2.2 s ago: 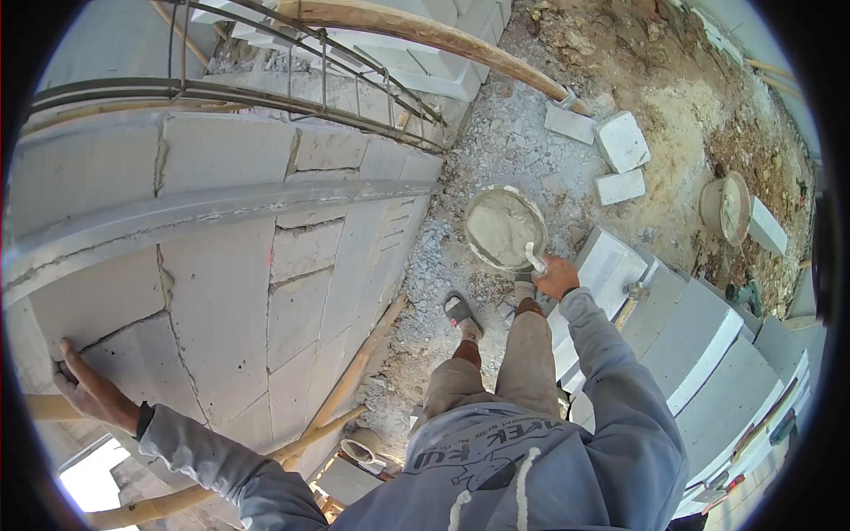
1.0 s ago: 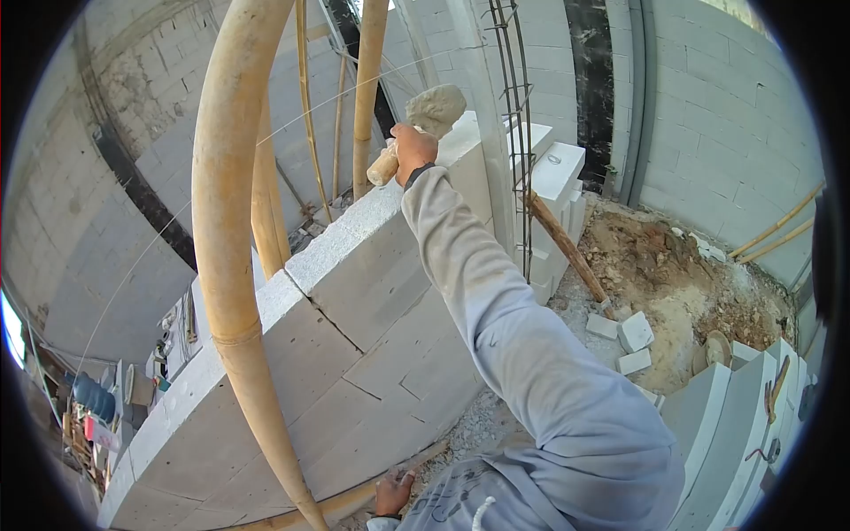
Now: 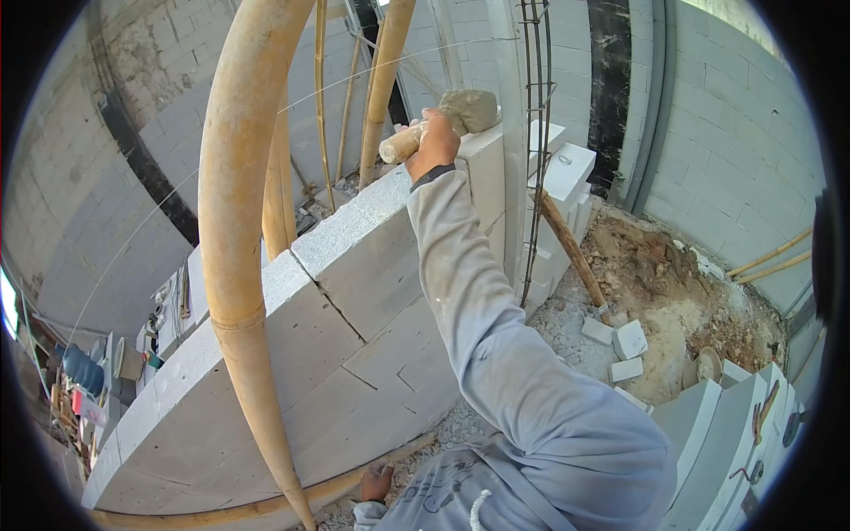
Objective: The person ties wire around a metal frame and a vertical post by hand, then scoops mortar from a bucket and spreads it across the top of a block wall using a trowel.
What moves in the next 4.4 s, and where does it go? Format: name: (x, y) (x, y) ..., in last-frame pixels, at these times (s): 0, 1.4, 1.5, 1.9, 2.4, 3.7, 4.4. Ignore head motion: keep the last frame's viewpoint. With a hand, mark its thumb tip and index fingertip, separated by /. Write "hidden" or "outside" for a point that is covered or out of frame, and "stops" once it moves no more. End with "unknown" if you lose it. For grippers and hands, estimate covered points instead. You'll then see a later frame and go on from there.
steel trowel with wooden handle: (449, 119) (333, 248) (345, 243) (340, 204) (298, 225) (418, 228) (431, 266)
left hand: (390, 465)/(385, 463) (388, 482)/(383, 480) (387, 485)/(383, 483) (399, 487)/(397, 486) (431, 474)/(428, 476) (467, 449)/(462, 450) (446, 453)/(446, 458)
right hand: (427, 107)/(427, 113) (330, 253)/(334, 265) (350, 257)/(362, 264) (397, 202)/(380, 190) (352, 214)/(333, 213) (458, 250)/(454, 235) (465, 266)/(477, 283)

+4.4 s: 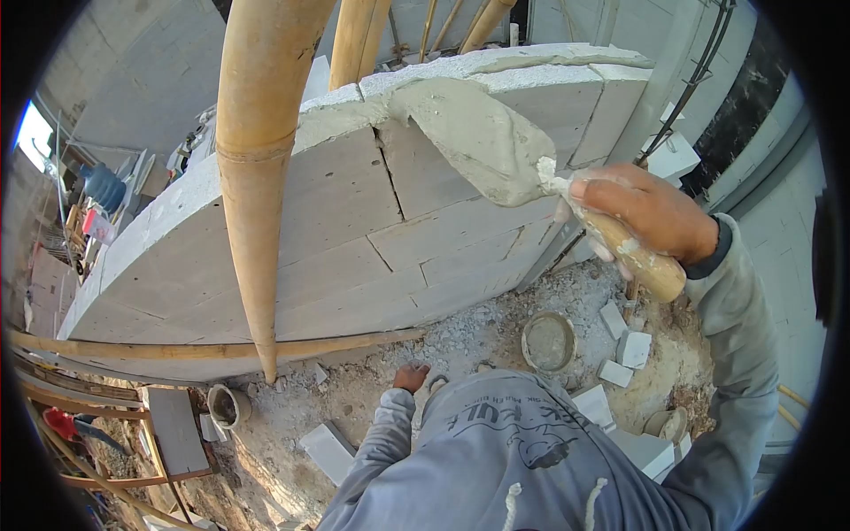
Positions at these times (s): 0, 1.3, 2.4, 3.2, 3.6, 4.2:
steel trowel with wooden handle: (538, 173) (598, 247) (392, 94) (581, 50) (441, 81) (571, 25)
left hand: (428, 367)/(425, 370) (403, 358)/(398, 364) (399, 384)/(397, 392) (401, 384)/(400, 390) (403, 378)/(401, 386) (394, 396)/(398, 399)
right hand: (584, 198)/(579, 224) (591, 315)/(607, 274) (415, 94)/(449, 83) (614, 51)/(629, 39) (495, 53)/(511, 63) (582, 23)/(604, 16)

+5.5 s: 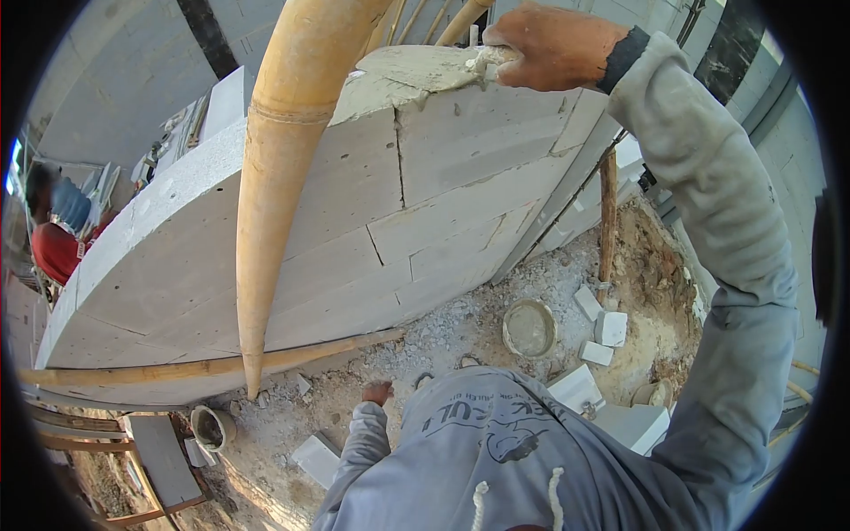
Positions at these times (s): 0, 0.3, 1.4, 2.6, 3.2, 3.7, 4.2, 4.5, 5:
steel trowel with wooden handle: (462, 66) (557, 65) (564, 161) (578, 335) (547, 332) (540, 339) (602, 308) (660, 199) (587, 32)
left hand: (389, 385)/(390, 388) (388, 378)/(389, 383) (376, 380)/(377, 382) (369, 391)/(368, 395) (475, 351)/(469, 357) (474, 348)/(468, 353) (468, 332)/(459, 335) (435, 334)/(426, 334) (405, 387)/(401, 384)
right hand: (511, 60)/(504, 44) (602, 78)/(597, 61) (541, 193)/(557, 190) (582, 351)/(586, 352) (549, 342)/(550, 342) (540, 355)/(544, 354) (603, 336)/(607, 331) (669, 251)/(673, 236) (644, 66)/(642, 46)

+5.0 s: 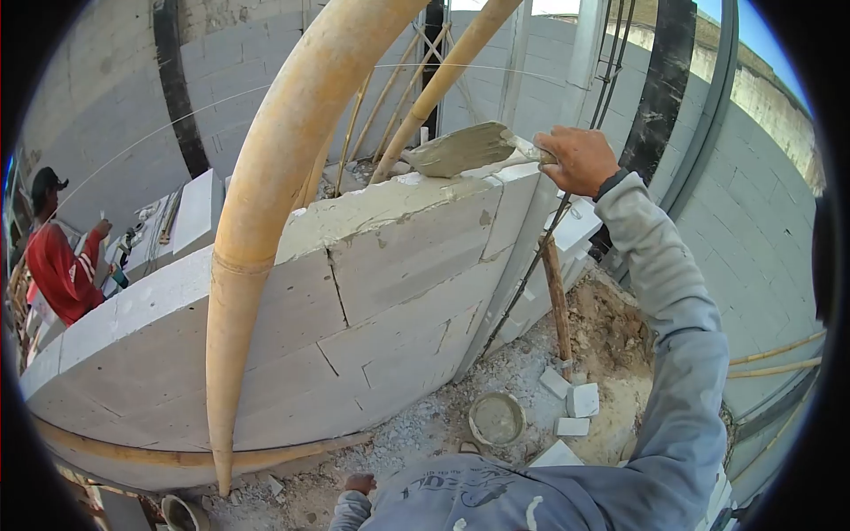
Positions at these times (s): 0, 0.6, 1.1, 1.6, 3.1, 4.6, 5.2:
steel trowel with wooden handle: (494, 146) (528, 120) (525, 140) (509, 176) (397, 225) (379, 275) (344, 209)
left hand: (375, 485)/(371, 482) (379, 464)/(376, 462) (380, 463)/(377, 464) (361, 454)/(361, 458) (345, 464)/(345, 463) (350, 469)/(347, 466) (373, 477)/(372, 477)
right hand: (548, 165)/(546, 145) (559, 118)/(561, 115) (552, 142)/(558, 143) (540, 229)/(540, 208) (434, 289)/(439, 260) (394, 280)/(378, 288) (353, 189)/(352, 216)

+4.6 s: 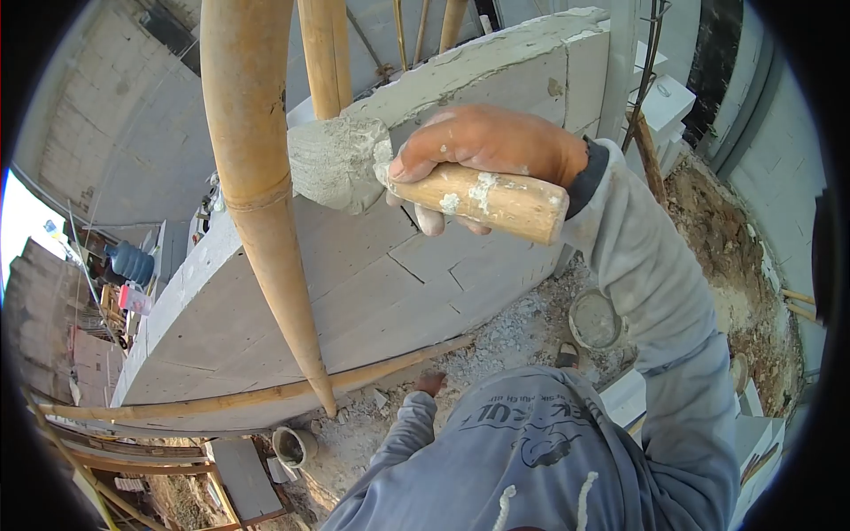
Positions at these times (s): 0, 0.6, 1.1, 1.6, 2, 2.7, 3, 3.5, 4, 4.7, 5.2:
steel trowel with wooden handle: (388, 173) (353, 106) (494, 59) (621, 127) (704, 157) (638, 26) (650, 43) (714, 133) (702, 88) (559, 1) (560, 3)
left hand: (443, 380)/(441, 376) (465, 388)/(465, 388) (455, 381)/(456, 382) (462, 364)/(464, 368) (459, 354)/(458, 357) (501, 369)/(495, 367) (518, 352)/(513, 356) (516, 349)/(510, 352) (519, 336)/(516, 332) (466, 357)/(464, 354) (472, 363)/(469, 358)
right hand: (399, 175)/(397, 188) (353, 80)/(370, 111) (521, 33)/(510, 58) (672, 149)/(653, 161) (717, 219)/(710, 197) (657, 62)/(658, 52) (674, 80)/(672, 70) (728, 177)/(727, 155) (754, 144)/(742, 113) outside outside

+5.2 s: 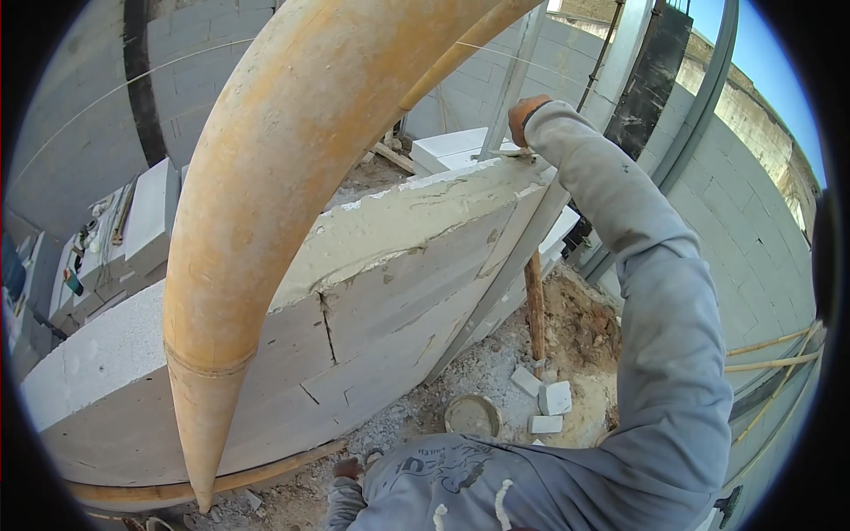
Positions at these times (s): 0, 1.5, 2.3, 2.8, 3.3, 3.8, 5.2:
steel trowel with wooden handle: (518, 151) (538, 372) (499, 420) (492, 429) (607, 312) (609, 178) (667, 224)
left hand: (360, 472)/(355, 467) (330, 447)/(330, 450) (431, 456)/(425, 460) (426, 452)/(419, 456) (441, 430)/(430, 433) (434, 446)/(426, 450) (439, 421)/(430, 427)
right hand: (528, 136)/(524, 129) (564, 388)/(558, 392) (506, 431)/(506, 433) (501, 441)/(502, 444) (622, 338)/(616, 334) (635, 186)/(632, 172) (698, 245)/(702, 223)

